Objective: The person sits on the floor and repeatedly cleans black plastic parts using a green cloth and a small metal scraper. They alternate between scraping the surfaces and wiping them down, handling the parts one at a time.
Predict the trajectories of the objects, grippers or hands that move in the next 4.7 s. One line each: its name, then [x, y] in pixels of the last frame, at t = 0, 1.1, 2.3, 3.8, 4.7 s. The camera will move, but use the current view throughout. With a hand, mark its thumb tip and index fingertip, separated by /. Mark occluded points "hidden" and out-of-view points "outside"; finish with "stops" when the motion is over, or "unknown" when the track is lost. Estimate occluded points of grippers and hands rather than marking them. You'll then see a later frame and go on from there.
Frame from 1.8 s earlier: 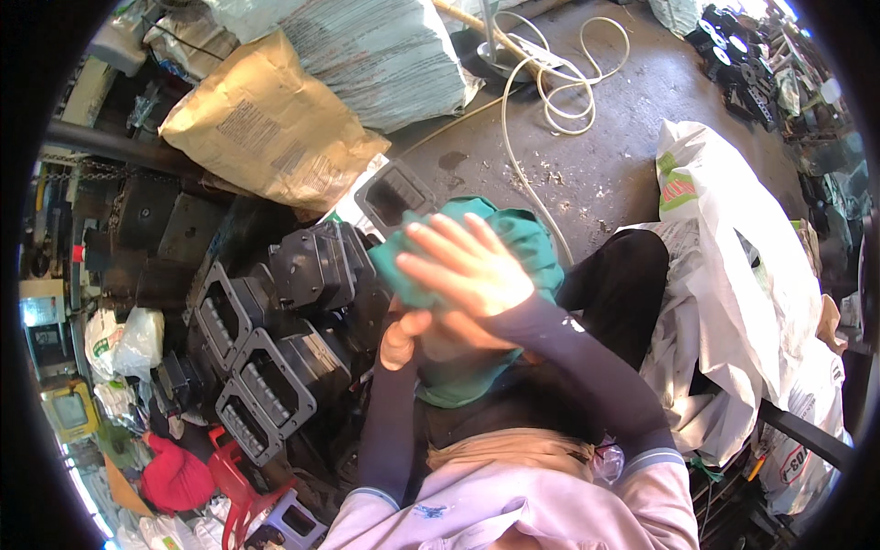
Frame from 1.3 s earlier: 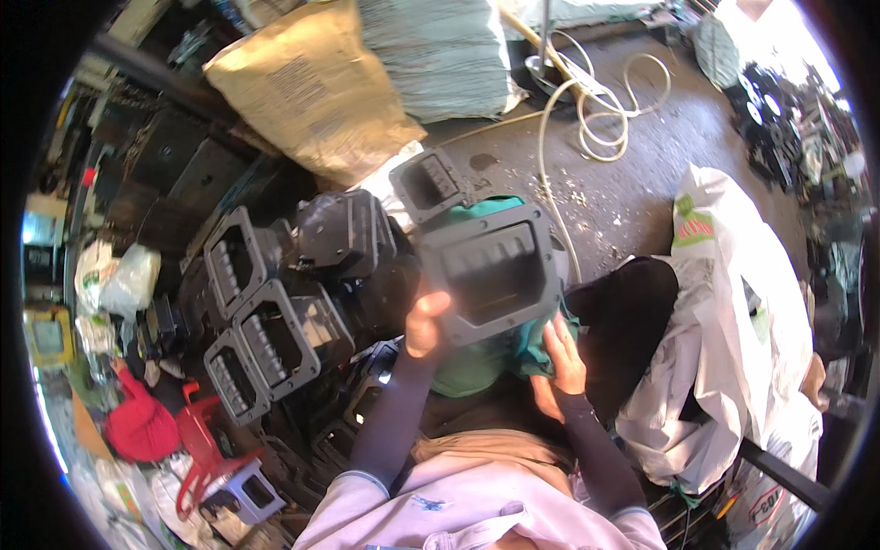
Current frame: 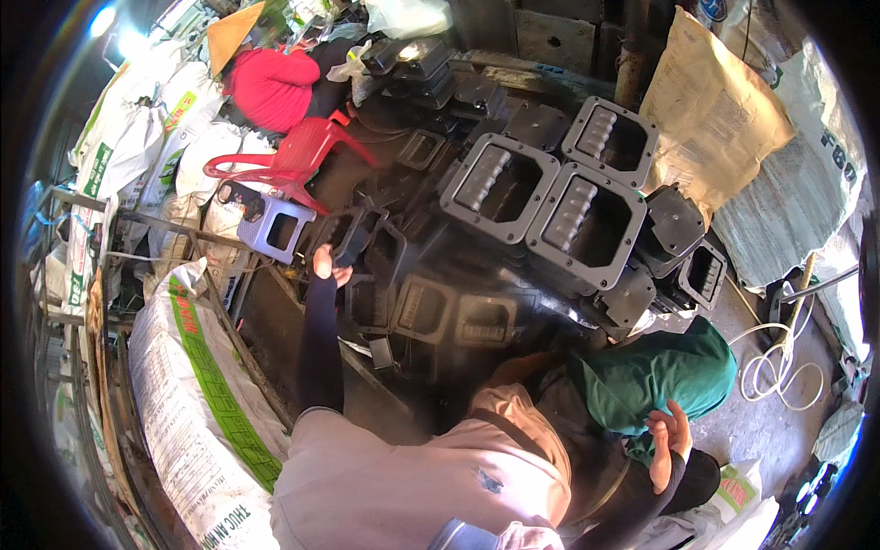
black plastic housing with flanged opening: [701, 274] [701, 274] [691, 258] [771, 321] [780, 349]
green cloth: [653, 378] [651, 386] [628, 380] [698, 455] [699, 422]
yellow-handled metal scraper: hidden hidden hidden outside [799, 477]
left hand: [323, 246]/[336, 253] [308, 217]/[309, 217] [707, 290]/[689, 258] [771, 302]/[772, 306] [769, 351]/[772, 350]
right hand: [660, 425]/[671, 402] [684, 427]/[691, 412] [611, 452]/[623, 457] outside [754, 496]/[762, 484]

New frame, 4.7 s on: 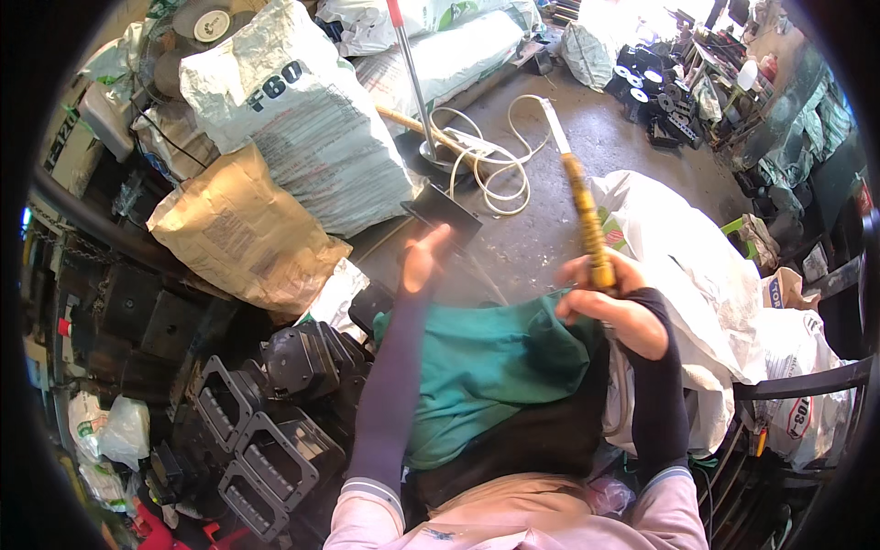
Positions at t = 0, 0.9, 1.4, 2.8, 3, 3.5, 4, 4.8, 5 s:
black plastic housing with flanged opening: [443, 213] [435, 217] [434, 215] [425, 223] [429, 221] [434, 222] [418, 223] [419, 216] [428, 218]
yellow-handled metal scraper: [582, 206] [513, 286] [485, 254] [505, 288] [501, 290] [483, 284] [508, 293] [505, 275] [496, 266]
left hand: [442, 230]/[444, 222] [439, 229]/[428, 224] [451, 234]/[429, 217] [408, 218]/[428, 221] [403, 218]/[425, 219] [395, 223]/[410, 218] [425, 237]/[428, 238] [423, 243]/[429, 238] [427, 258]/[430, 252]
right hand: [578, 309]/[575, 275] [514, 316]/[519, 299] [489, 292]/[497, 279] [501, 316]/[513, 304] [496, 321]/[507, 310] [481, 313]/[490, 302] [501, 321]/[510, 305] [497, 307]/[508, 293] [492, 295]/[502, 280]

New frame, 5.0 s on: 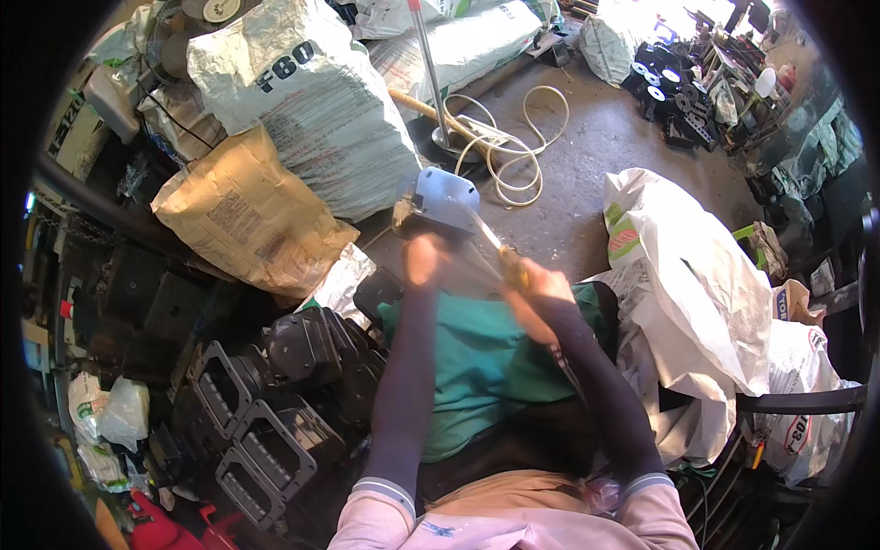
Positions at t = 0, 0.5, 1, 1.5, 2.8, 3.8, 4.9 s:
black plastic housing with flanged opening: [439, 206] [446, 205] [429, 203] [422, 206] [452, 214] [495, 239] [445, 207]
yellow-handled metal scraper: [507, 260] [491, 246] [537, 259] [532, 260] [509, 316] [559, 228] [547, 268]
left hand: [436, 246]/[439, 240] [434, 233]/[437, 225] [428, 245]/[431, 237] [407, 227]/[419, 222] [411, 213]/[424, 206] [492, 271]/[502, 242] [434, 223]/[441, 220]
right hand: [502, 289]/[513, 274] [502, 281]/[509, 265] [534, 287]/[538, 278] [522, 292]/[528, 276] [519, 336]/[525, 318] [543, 249]/[546, 236] [536, 287]/[544, 271]

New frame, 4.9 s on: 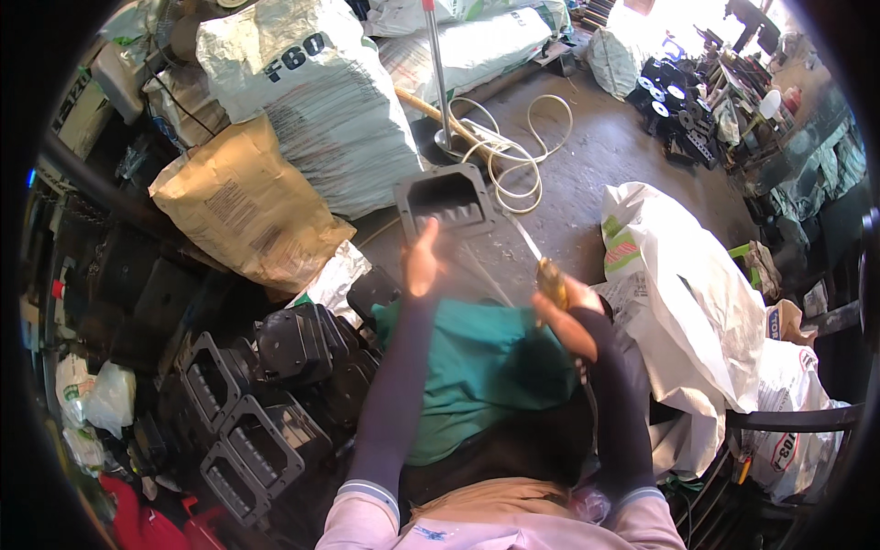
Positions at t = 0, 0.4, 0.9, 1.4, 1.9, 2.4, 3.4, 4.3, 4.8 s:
yellow-handled metal scraper: [546, 272] [516, 269] [487, 268] [501, 262] [472, 262] [489, 248] [493, 282] [486, 246] [513, 276]
left hand: [434, 220]/[441, 218] [424, 215]/[418, 209] [420, 214]/[434, 223] [437, 225]/[426, 219] [446, 230]/[430, 214] [443, 229]/[432, 223] [422, 219]/[427, 220] [423, 219]/[426, 219] [404, 219]/[424, 225]
right hand: [534, 290]/[542, 275] [509, 293]/[516, 280] [485, 293]/[489, 275] [490, 293]/[498, 277] [472, 286]/[478, 272] [491, 272]/[494, 252] [488, 307]/[491, 285] [478, 280]/[480, 263] [505, 301]/[510, 285]

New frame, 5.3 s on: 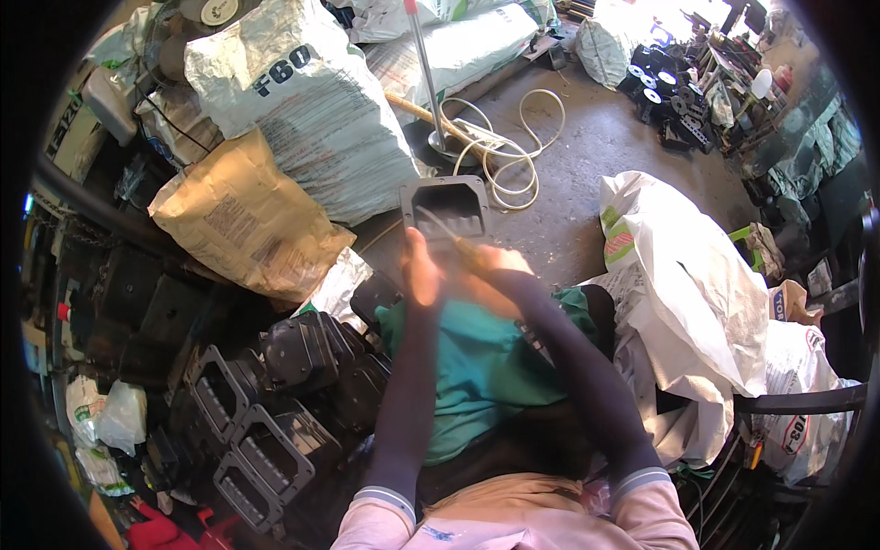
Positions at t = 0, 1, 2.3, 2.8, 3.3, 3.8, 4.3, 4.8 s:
black plastic housing with flanged opening: [445, 212] [434, 208] [395, 325] [436, 349] [440, 325] [440, 317] [435, 319] [429, 333]
green cloth: [488, 366] [488, 366] [449, 358] [443, 335] [492, 356] [476, 353] [460, 357] [500, 353]
yellow-handled metal scraper: [465, 249] [512, 443] [527, 435] stops
left hand: [402, 228]/[425, 220] [396, 230]/[416, 222] [357, 328]/[390, 296] [412, 333]/[419, 319] [400, 326]/[401, 315] [407, 313]/[400, 298] [403, 369]/[396, 338] [393, 361]/[381, 334]
right hand: [467, 270]/[467, 257] [525, 455]/[526, 420] [419, 375]/[398, 335] [428, 296]/[428, 260] [507, 311]/[515, 302] [489, 321]/[505, 289] [437, 385]/[432, 353] [505, 328]/[502, 317]

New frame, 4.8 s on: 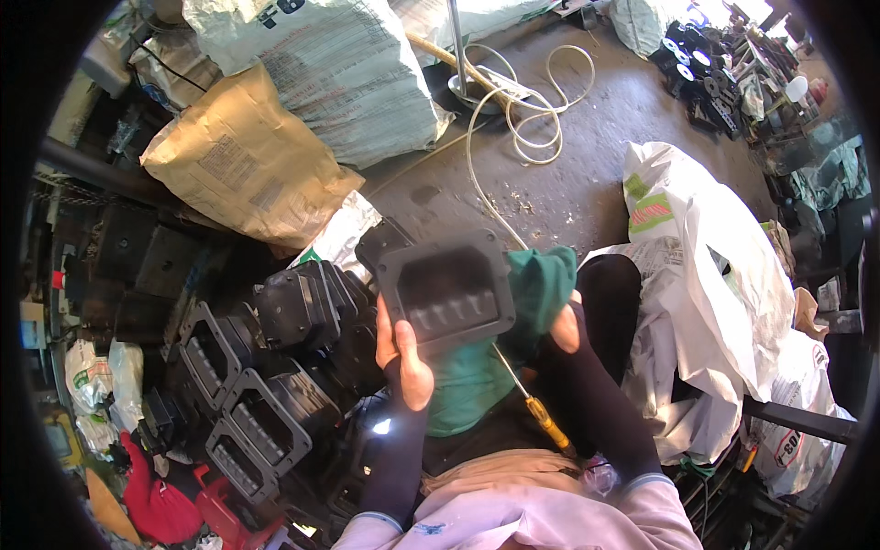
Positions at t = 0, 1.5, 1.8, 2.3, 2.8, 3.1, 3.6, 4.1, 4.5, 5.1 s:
black plastic housing with flanged opening: [445, 291] [455, 334] [433, 314] [427, 307] [421, 299] [402, 265] [416, 254] [415, 277] [414, 290] [444, 342]
green cloth: [516, 316] [463, 282] [465, 315] [452, 299] [462, 330] [475, 320] [480, 300] [465, 357] [472, 329] [457, 283]
left hand: [403, 323]/[391, 290] [466, 376]/[463, 295] [459, 343]/[446, 302] [377, 369]/[411, 286] [357, 360]/[402, 279] [329, 312]/[339, 258] [366, 287]/[418, 270] [318, 277]/[368, 241] [321, 290]/[370, 255] [349, 313]/[414, 298]
right hand: [524, 290]/[521, 278] [455, 283]/[449, 247] [501, 391]/[488, 377] [472, 365]/[468, 325] [474, 270]/[449, 265] [475, 307]/[468, 281] [417, 302]/[433, 274] [496, 321]/[475, 295] [484, 355]/[487, 318] [497, 310]/[480, 283]

